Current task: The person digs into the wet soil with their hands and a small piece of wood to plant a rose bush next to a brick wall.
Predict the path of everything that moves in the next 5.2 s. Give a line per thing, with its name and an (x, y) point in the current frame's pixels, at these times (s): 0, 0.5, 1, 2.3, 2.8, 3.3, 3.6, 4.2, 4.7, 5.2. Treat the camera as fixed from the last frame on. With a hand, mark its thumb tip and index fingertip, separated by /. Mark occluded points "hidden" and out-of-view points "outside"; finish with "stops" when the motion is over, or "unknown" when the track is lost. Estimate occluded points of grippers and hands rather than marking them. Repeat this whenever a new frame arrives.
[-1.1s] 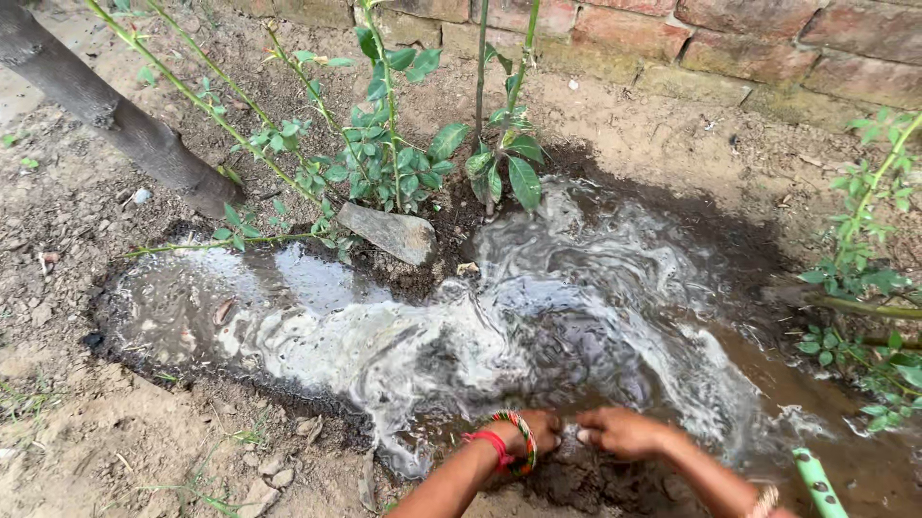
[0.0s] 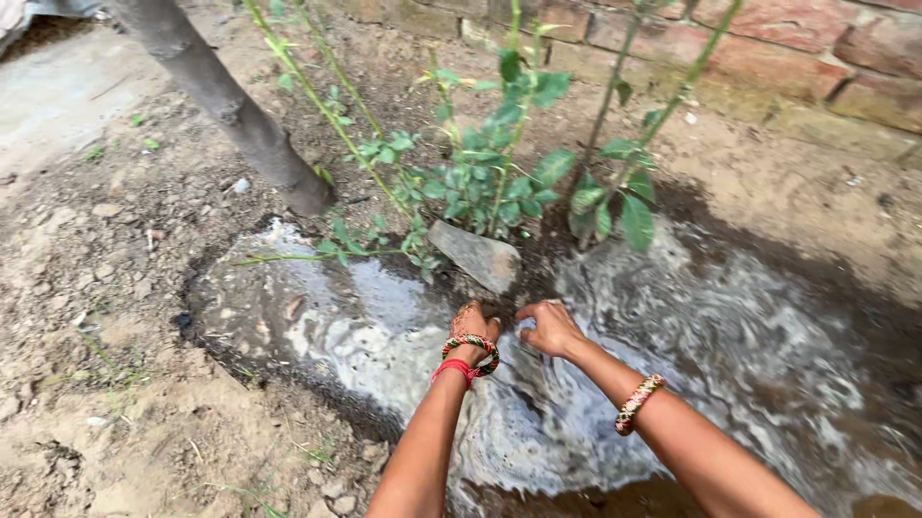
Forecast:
flat gray wedge-shaped slab: (477, 256) (482, 253) (480, 255) (512, 307) (485, 284) (339, 332) (213, 390) (150, 513) stops
left hand: (493, 321)/(477, 306) (464, 292)/(453, 270) (467, 303)/(461, 274) (525, 324)/(524, 339) (493, 324)/(488, 342) (345, 393)/(352, 405) (230, 452)/(223, 469) (365, 317)/(311, 310) (502, 298)/(485, 269) (484, 347)/(474, 322)
right hand: (524, 334)/(520, 317) (473, 281)/(457, 239) (458, 275)/(440, 225) (541, 342)/(528, 333) (509, 315)/(499, 322) (354, 385)/(350, 386) (239, 443)/(236, 439) (416, 287)/(411, 268) (544, 277)/(542, 258) (534, 341)/(546, 290)

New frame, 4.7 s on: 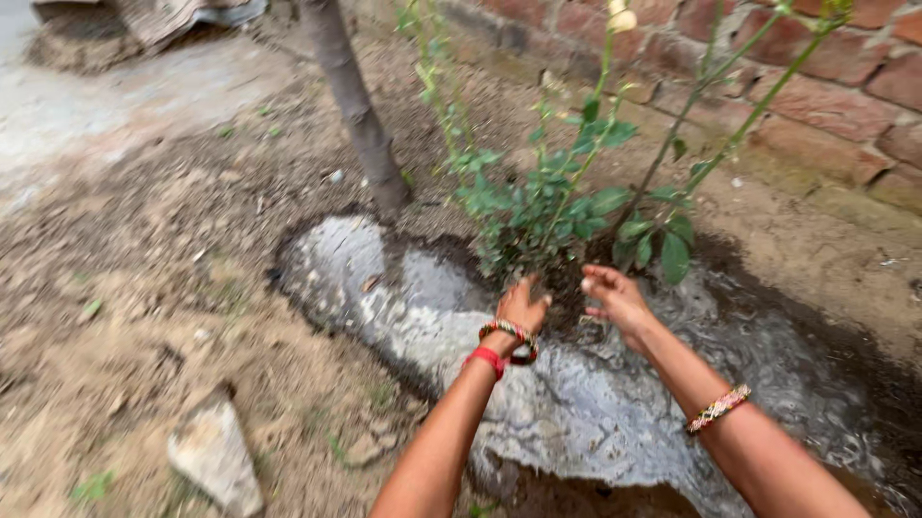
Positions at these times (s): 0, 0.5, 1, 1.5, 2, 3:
left hand: (548, 296)/(536, 272) (518, 348)/(512, 326) (525, 328)/(522, 297) (516, 344)/(514, 323) (516, 372)/(520, 351) (561, 359)/(561, 335)
right hand: (587, 284)/(586, 270) (565, 349)/(581, 307) (531, 334)/(537, 287) (532, 344)/(528, 303) (548, 371)/(535, 338) (578, 360)/(573, 321)

